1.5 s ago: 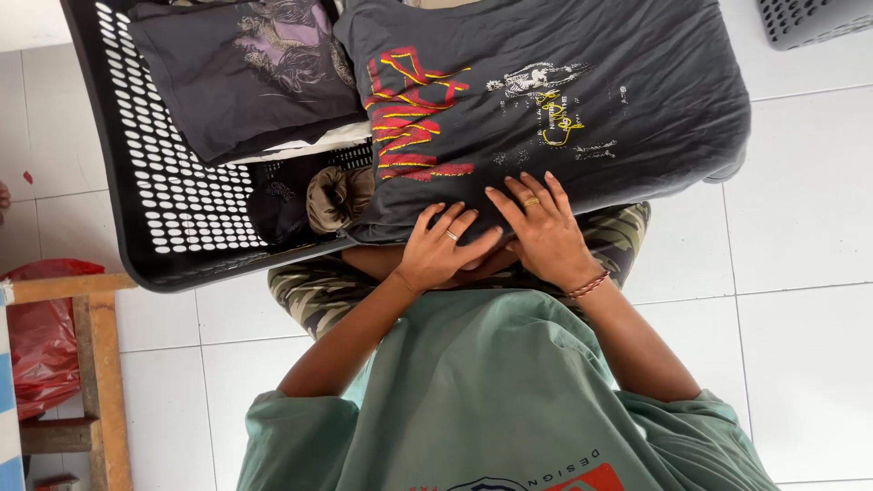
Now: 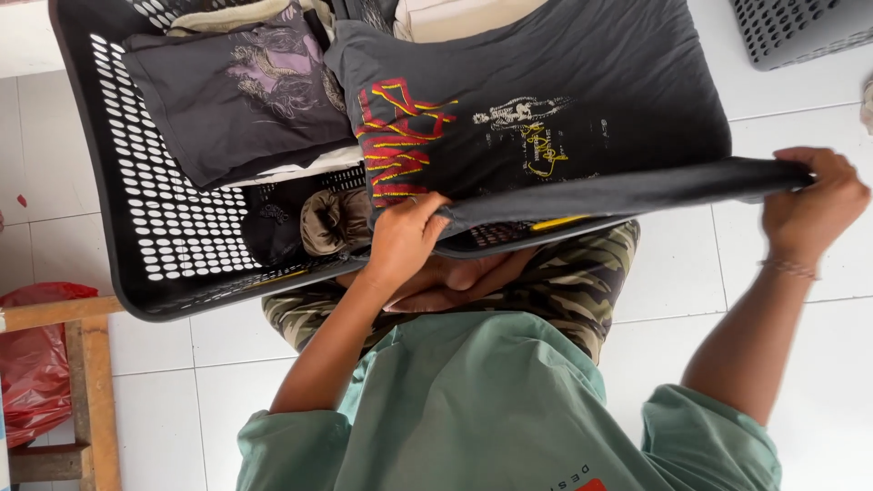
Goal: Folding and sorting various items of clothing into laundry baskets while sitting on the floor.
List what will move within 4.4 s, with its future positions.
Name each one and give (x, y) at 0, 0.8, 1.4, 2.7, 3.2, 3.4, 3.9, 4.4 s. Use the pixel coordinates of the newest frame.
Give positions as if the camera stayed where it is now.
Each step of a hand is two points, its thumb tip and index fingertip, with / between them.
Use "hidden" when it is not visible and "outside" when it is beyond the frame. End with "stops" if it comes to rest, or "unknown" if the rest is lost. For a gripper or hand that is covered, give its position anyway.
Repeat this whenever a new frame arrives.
dark gray printed T-shirt: (532, 120) (553, 98) (545, 106) (511, 90) (509, 99) (519, 91) (533, 86) (516, 95)
left hand: (443, 220)/(443, 202) (433, 145)/(421, 147) (437, 146)/(419, 148) (330, 195)/(330, 195) (305, 179)/(296, 154) (313, 172)/(312, 152) (344, 22)/(320, 2) (333, 59)/(324, 55)
right hand: (782, 173)/(781, 153) (764, 17)/(775, 25) (764, 84)/(751, 110) (455, 137)/(441, 123) (400, 173)/(379, 153) (432, 135)/(414, 112) outside outside

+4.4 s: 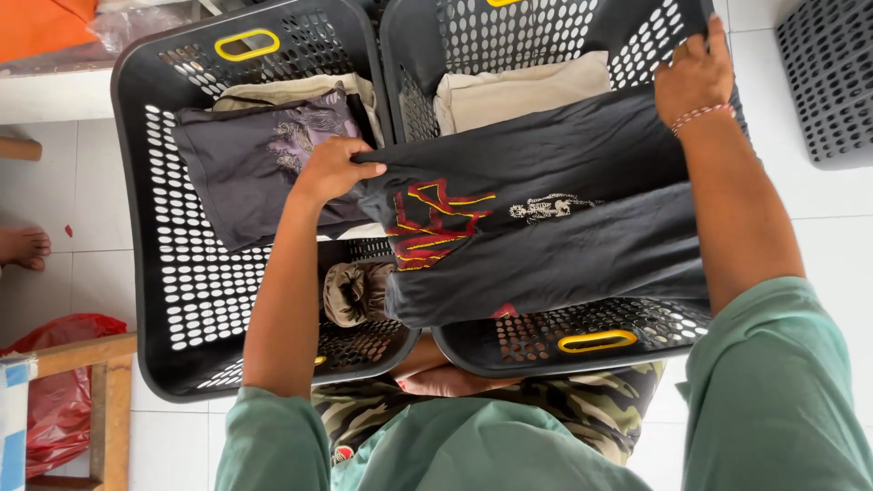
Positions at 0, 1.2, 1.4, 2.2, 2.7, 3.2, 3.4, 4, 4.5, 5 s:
dark gray printed T-shirt: (559, 211) (584, 246) (584, 246) (612, 229) (588, 236) (590, 231) (587, 233) (631, 220) (598, 226) (576, 226)
left hand: (377, 170)/(368, 163) (342, 282)/(357, 272) (372, 264)/(375, 248) (426, 259)/(421, 253) (418, 260)/(414, 251) (386, 229)/(385, 219) (388, 209)/(388, 189) (373, 188)/(372, 196) (399, 228)/(391, 220) (394, 243)/(389, 235)
right hand: (669, 77)/(681, 77) (835, 242)/(800, 211) (802, 147)/(804, 143) outside (789, 147)/(777, 165) (778, 160)/(772, 198) (764, 170)/(755, 189) outside/(871, 160) (813, 183)/(818, 188) (766, 236)/(764, 240)

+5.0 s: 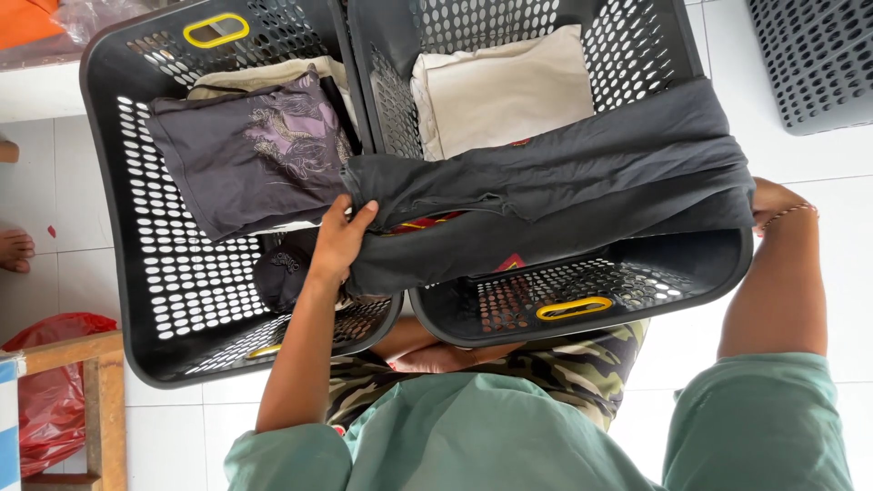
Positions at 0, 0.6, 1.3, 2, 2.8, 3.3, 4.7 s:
dark gray printed T-shirt: (552, 191) (578, 190) (363, 209) (393, 212) (397, 215) (401, 212) (426, 218)
left hand: (369, 207)/(366, 201) (339, 223)/(312, 197) (325, 212)/(342, 206) (373, 235)/(342, 206) (468, 228)/(477, 224) (469, 233)/(476, 219) (492, 260)/(508, 242)
right hand: (736, 191)/(735, 196) (722, 106)/(745, 117) (340, 249)/(338, 213) (447, 271)/(455, 252) (484, 270)/(504, 234) (470, 249)/(498, 214) (528, 176)/(508, 190)

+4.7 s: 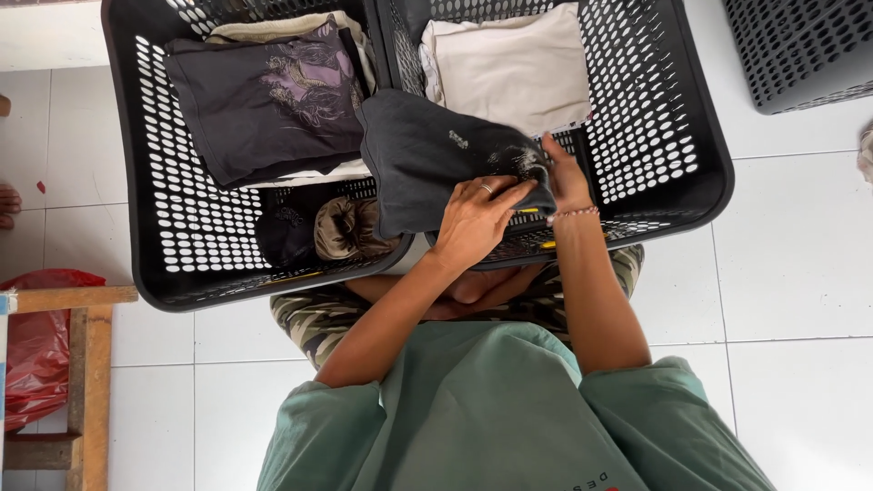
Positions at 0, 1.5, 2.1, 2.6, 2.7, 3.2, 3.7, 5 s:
dark gray printed T-shirt: (450, 161) (464, 165) (278, 90) (254, 97) (252, 100) (259, 110) stops
cream white garment: (507, 72) (507, 72) (507, 72) (507, 72) (507, 72) (507, 72) (507, 72) (482, 109)
left hand: (515, 202)/(532, 182) (400, 156)/(391, 158) (157, 98)/(158, 91) (233, 92)/(190, 55) (235, 89)/(196, 59) (244, 91)/(210, 67) (366, 171)/(349, 138) (439, 195)/(439, 167)
right hand: (542, 136)/(520, 152) (532, 167)/(543, 155) (371, 24)/outside (271, 104)/(265, 61) (268, 101)/(270, 53) (278, 69)/(274, 54) (445, 144)/(446, 114) (470, 190)/(474, 190)

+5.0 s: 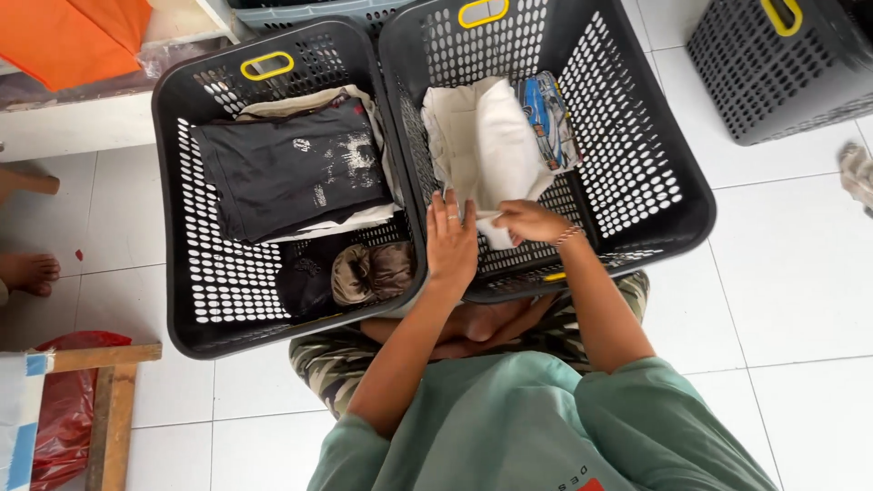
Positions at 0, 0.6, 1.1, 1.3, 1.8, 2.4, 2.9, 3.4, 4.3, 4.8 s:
cream white garment: (499, 150) (511, 176) (514, 169) (509, 162) (496, 207) (504, 220) (514, 182) (525, 201) (526, 202) (492, 194)
left hand: (468, 226)/(468, 199) (491, 253)/(481, 242) (491, 245)/(489, 242) (490, 239)/(487, 239) (486, 239)/(486, 220) (517, 254)/(526, 253) (481, 199)/(459, 186) (476, 182)/(472, 181) (472, 188)/(477, 200) (438, 179)/(436, 164)
right hand: (497, 220)/(499, 221) (502, 208)/(500, 203) (478, 179)/(462, 158) (495, 173)/(492, 164) (520, 246)/(527, 245) (507, 208)/(522, 198) (552, 165)/(542, 151) (571, 153)/(565, 140) (562, 149)/(575, 143) (513, 170)/(521, 158)

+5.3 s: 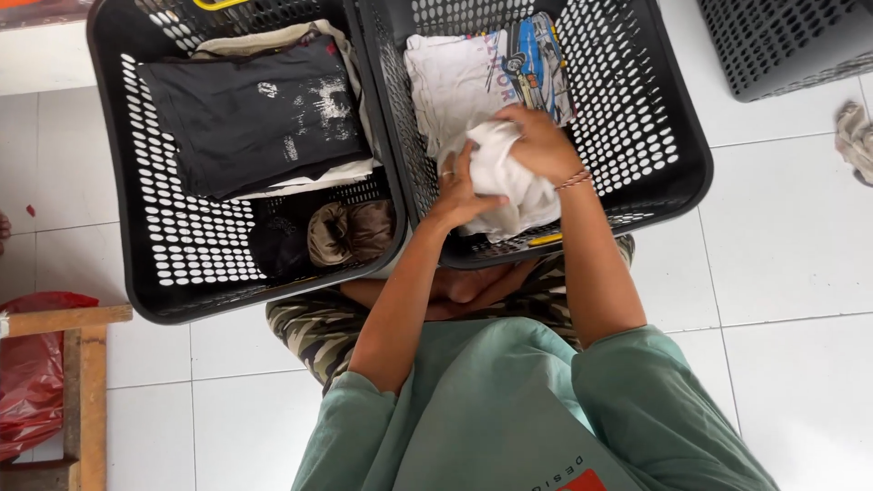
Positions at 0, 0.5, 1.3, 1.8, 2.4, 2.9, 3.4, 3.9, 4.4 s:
cream white garment: (505, 177) (489, 166) (599, 132) (597, 188) (508, 183) (395, 223) (329, 250) (383, 178) (392, 155)
left hand: (503, 195)/(469, 141) (444, 134)/(446, 127) (494, 180)/(490, 138) (538, 212)/(549, 177) (466, 161)/(464, 145) (235, 246)/(224, 221) unknown
right hand: (518, 144)/(494, 120) (484, 183)/(512, 135) (675, 82)/(675, 67) (617, 141)/(616, 145) (569, 205)/(574, 164) (520, 251)/(503, 212) (504, 272)/(486, 241) (501, 179)/(507, 145) (502, 125)/(526, 96)

